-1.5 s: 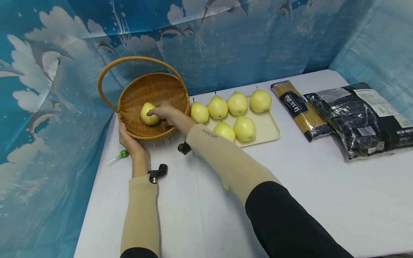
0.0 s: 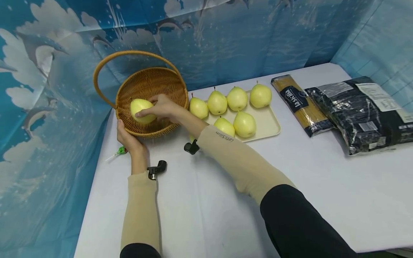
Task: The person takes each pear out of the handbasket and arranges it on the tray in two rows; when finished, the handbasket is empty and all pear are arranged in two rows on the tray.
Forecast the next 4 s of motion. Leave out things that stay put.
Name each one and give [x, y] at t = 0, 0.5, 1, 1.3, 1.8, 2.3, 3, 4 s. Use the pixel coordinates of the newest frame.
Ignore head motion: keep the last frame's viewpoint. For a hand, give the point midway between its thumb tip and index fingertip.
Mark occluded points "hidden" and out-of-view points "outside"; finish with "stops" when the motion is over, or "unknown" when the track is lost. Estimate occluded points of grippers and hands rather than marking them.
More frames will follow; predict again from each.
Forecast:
yellow-green pear: [143, 111] [151, 108] [171, 113] [194, 109] [243, 105] [275, 102] [267, 121] [267, 119]
right hand: [147, 110] [156, 107] [176, 111] [197, 106] [248, 101] [279, 98] [273, 119] [274, 114]

